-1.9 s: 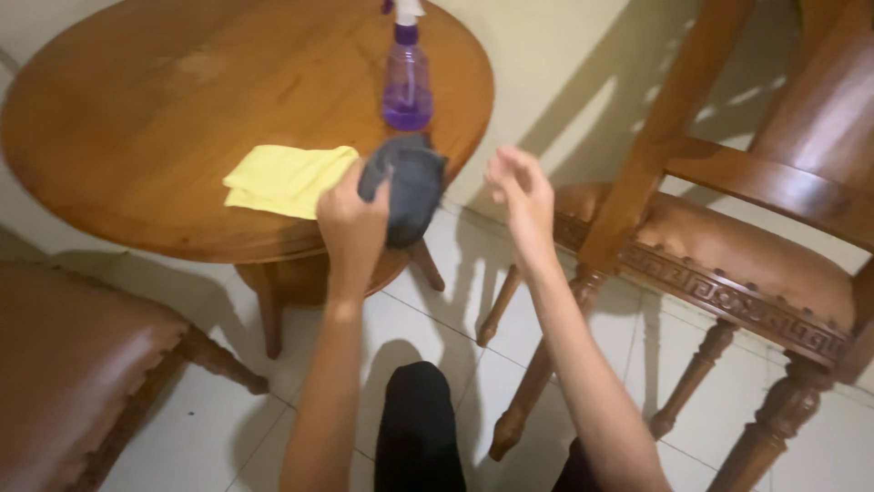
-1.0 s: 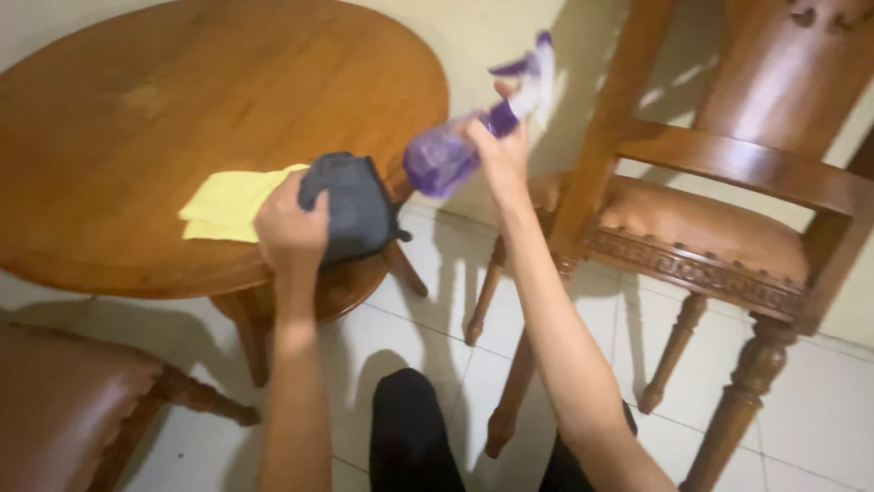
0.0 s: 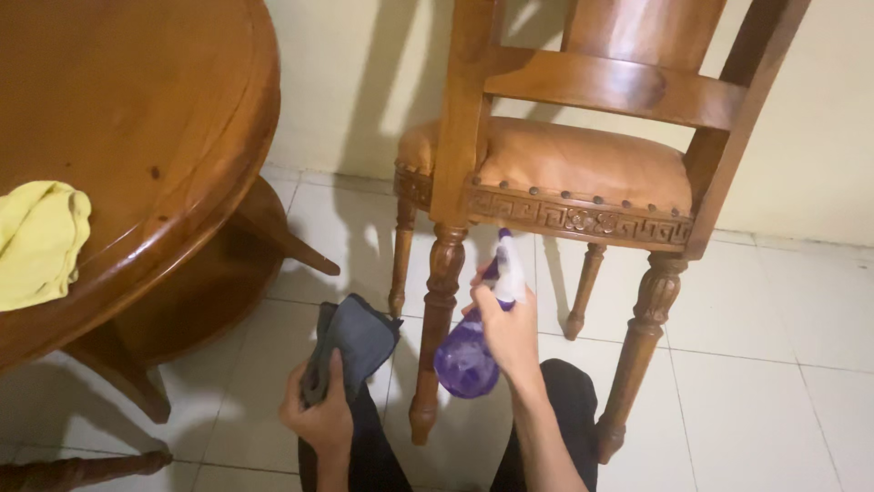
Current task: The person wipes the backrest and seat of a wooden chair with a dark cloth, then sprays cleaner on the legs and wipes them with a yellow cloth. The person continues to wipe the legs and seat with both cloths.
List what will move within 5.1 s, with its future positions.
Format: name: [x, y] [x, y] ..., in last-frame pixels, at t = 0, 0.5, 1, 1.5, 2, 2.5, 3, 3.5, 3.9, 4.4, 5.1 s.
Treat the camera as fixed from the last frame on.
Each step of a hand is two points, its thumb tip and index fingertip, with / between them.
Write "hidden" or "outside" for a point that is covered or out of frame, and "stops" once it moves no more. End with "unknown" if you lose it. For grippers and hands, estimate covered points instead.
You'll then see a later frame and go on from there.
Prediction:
dark gray cloth: [354, 343] [376, 344] [452, 351] [493, 354] [501, 367] [502, 380] [476, 372] [316, 332] [334, 318] [304, 407] [265, 434]
purple spray bottle: [478, 339] [536, 353] [645, 369] [689, 427] [686, 491] outside outside [495, 387] [510, 452] outside outside
left hand: [334, 355]/[319, 357] [358, 354]/[342, 358] [430, 361]/[407, 359] [472, 360]/[456, 354] [482, 373]/[464, 366] [484, 385]/[467, 376] [449, 382]/[427, 377] [290, 340]/[271, 344] [310, 324]/[293, 329] [273, 407]/[258, 407] [231, 442]/[212, 447]
right hand: [479, 287]/[481, 266] [550, 303]/[549, 280] [682, 321]/[668, 293] [718, 381]/[701, 355] [703, 463]/[681, 425] outside/[675, 447] [677, 486]/[661, 417] [489, 342]/[479, 299] [508, 415]/[497, 364] [499, 461]/[479, 427] outside/[464, 469]

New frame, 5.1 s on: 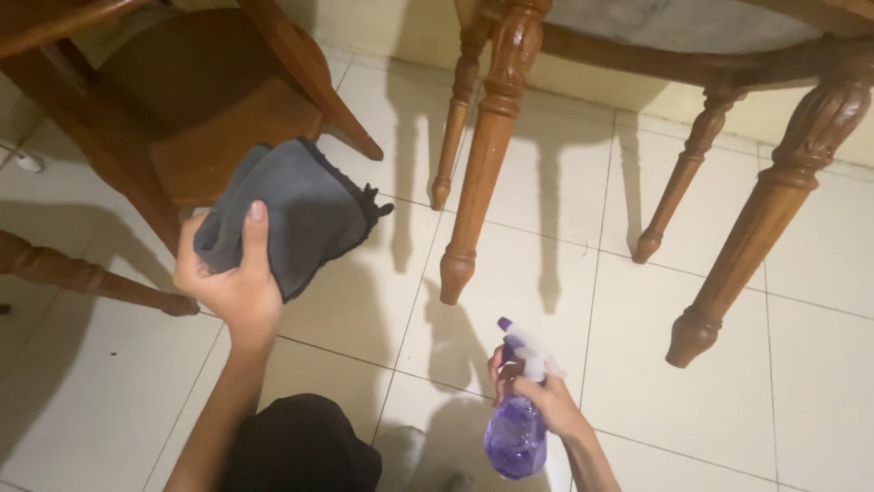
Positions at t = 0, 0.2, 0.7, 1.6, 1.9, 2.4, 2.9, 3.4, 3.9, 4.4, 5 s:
dark gray cloth: [292, 216] [318, 213] [359, 208] [300, 225] [249, 228] [132, 180] outside outside outside [337, 271] outside
purple spray bottle: [518, 421] [549, 426] [651, 478] [752, 317] [687, 316] [422, 153] outside outside stops
yellow cloth: hidden hidden hidden hidden hidden outside outside outside [292, 10] [486, 314] [653, 171]
left hand: [255, 208]/[235, 213] [265, 216]/[243, 223] [285, 206]/[284, 203] [255, 213]/[253, 213] [211, 220]/[202, 221] [168, 203]/[141, 199] [192, 159]/[177, 142] [222, 147]/[219, 139] [256, 177]/[284, 126] [465, 269]/[493, 251] [490, 83]/[484, 68]
right hand: [515, 384]/[500, 340] [560, 399]/[548, 347] [680, 441]/[674, 414] [804, 272]/[791, 248] [722, 272]/[733, 221] [445, 80]/[464, 4] outside outside outside/[346, 15] [577, 283]/[488, 253] [704, 139]/[702, 116]

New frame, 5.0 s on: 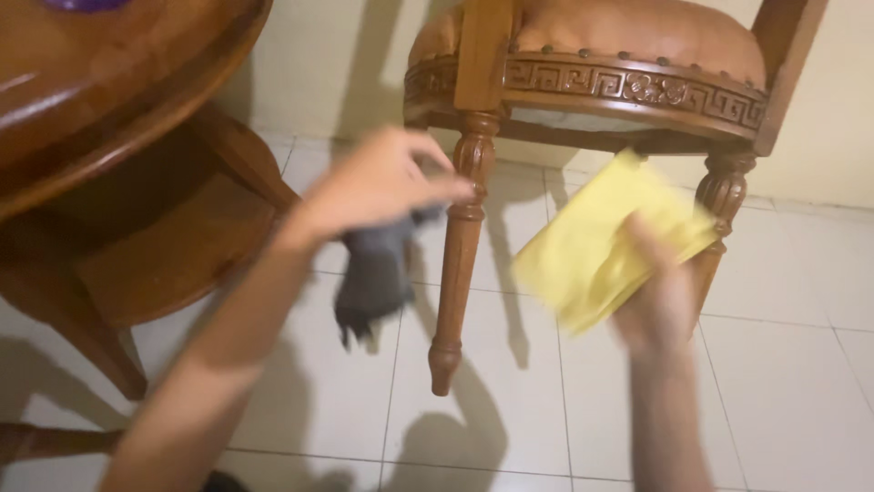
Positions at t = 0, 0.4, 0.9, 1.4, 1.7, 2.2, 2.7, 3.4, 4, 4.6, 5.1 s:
dark gray cloth: [376, 271] [309, 143] [282, 105] [257, 169] [251, 247] [226, 299] stops
yellow cloth: [608, 243] [711, 89] [547, 106] [623, 92] [638, 85] [637, 78] [579, 110] [590, 92] [466, 156] [512, 148] [491, 187]
left hand: [467, 197]/[454, 175] [408, 125]/[400, 102] [437, 150]/[432, 73] [343, 167]/[353, 152] [300, 226]/[310, 220] [233, 199]/[213, 182] [439, 72]/[436, 101] [449, 115]/[480, 41] [430, 95]/[470, 31] [459, 99]/[482, 49] [445, 72]/[456, 16]
right hand: [644, 219]/[636, 193] [694, 122]/[735, 52] [495, 109]/[492, 76] [600, 77]/[613, 69] [639, 75]/[630, 60] [642, 62]/[649, 49] [537, 125]/[535, 78] [538, 108]/[527, 60] [475, 176]/[458, 145] [519, 148]/[506, 116] [500, 189]/[480, 174]

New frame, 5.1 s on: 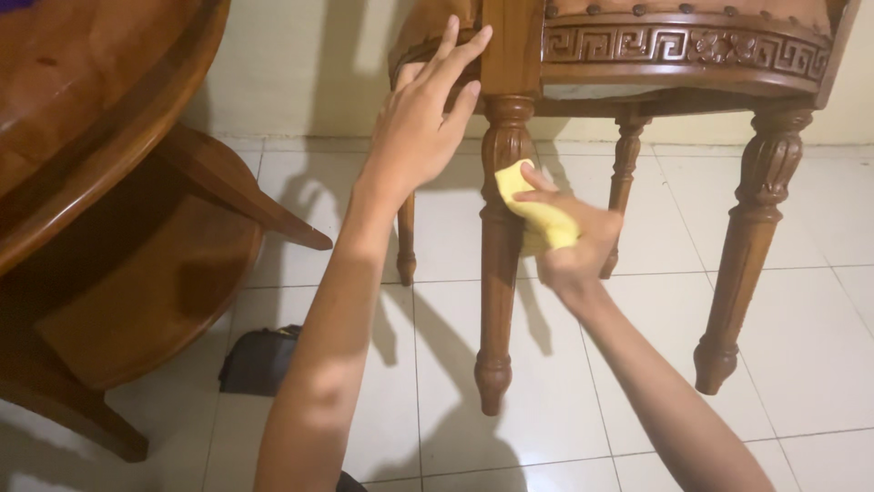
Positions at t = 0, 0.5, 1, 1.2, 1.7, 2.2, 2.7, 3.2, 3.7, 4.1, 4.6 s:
yellow cloth: [538, 209] [531, 167] [554, 225] [580, 186] [525, 236] [515, 293] [524, 343] [517, 264] [555, 263] [530, 345] [522, 326]
left hand: [475, 89]/[486, 28] [490, 94]/[493, 37] [501, 94]/[488, 37] [507, 97]/[484, 35] [508, 100]/[494, 42] [518, 115]/[492, 38] [517, 113]/[494, 36] [516, 114]/[493, 39] [520, 111]/[493, 35] [517, 110]/[491, 35] [526, 105]/[536, 67]
right hand: [548, 211]/[523, 197] [535, 180]/[521, 140] [577, 201]/[546, 199] [595, 174]/[590, 146] [521, 237]/[510, 203] [509, 295]/[508, 269] [519, 337]/[514, 316] [514, 262]/[513, 237] [534, 266]/[533, 248] [513, 355]/[514, 330] [518, 332]/[512, 306]

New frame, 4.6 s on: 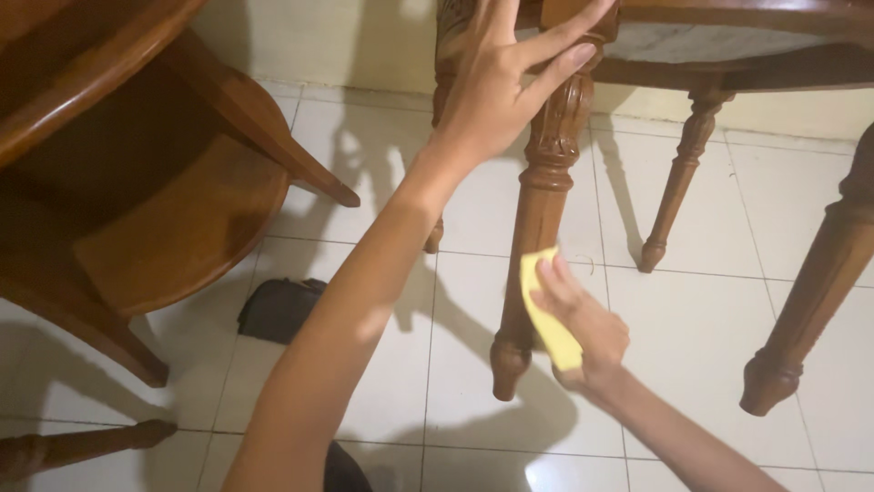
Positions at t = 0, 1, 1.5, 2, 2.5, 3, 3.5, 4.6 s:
yellow cloth: [549, 310] [523, 390] [558, 243] [514, 358] [593, 214] [543, 325] [552, 254] [555, 241]
left hand: [586, 55]/[605, 7] [549, 198]/[553, 177] [542, 185]/[510, 147] [541, 153]/[542, 164] [543, 157]/[556, 135] [556, 162]/[558, 150] [559, 149]/[532, 133] [540, 181]/[544, 164]
right hand: [544, 317]/[540, 288] [529, 411]/[511, 376] [562, 274]/[542, 230] [517, 404]/[504, 362] [619, 186]/[602, 154] [554, 308]/[535, 276] [584, 219]/[549, 197] [588, 189]/[551, 172]

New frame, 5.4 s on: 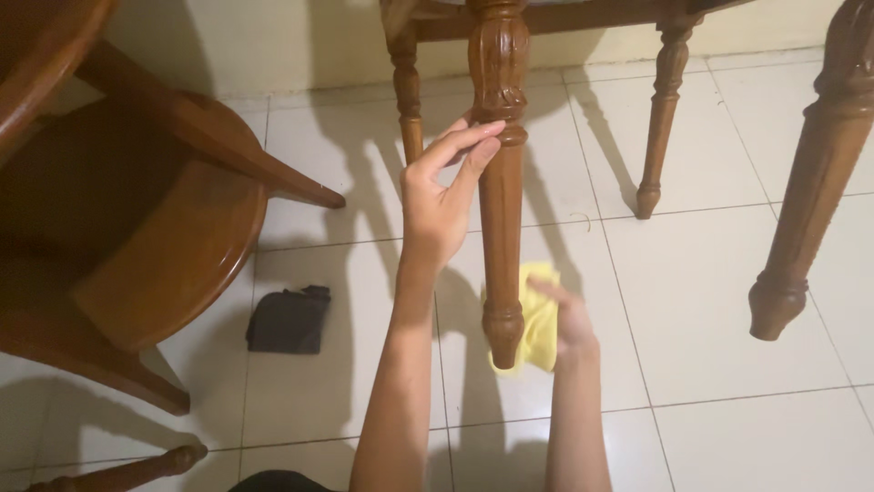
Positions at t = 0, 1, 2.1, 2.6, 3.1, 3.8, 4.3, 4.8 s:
yellow cloth: [533, 318] [526, 225] [541, 185] [510, 193] [545, 198] [541, 214] [475, 255] [488, 214]
left hand: [493, 145]/[498, 124] [495, 138]/[449, 109] [486, 153]/[502, 148] [450, 173]/[494, 169] [463, 182]/[473, 168] [477, 183]/[471, 138] [425, 174]/[455, 153] [452, 170]/[488, 140]
right hand: [534, 277]/[511, 271] [535, 127]/[503, 146] [555, 208]/[556, 161] [495, 171]/[523, 168] [570, 128]/[545, 166] [561, 117]/[536, 160] [490, 185]/[465, 165] [617, 164]/[588, 157]

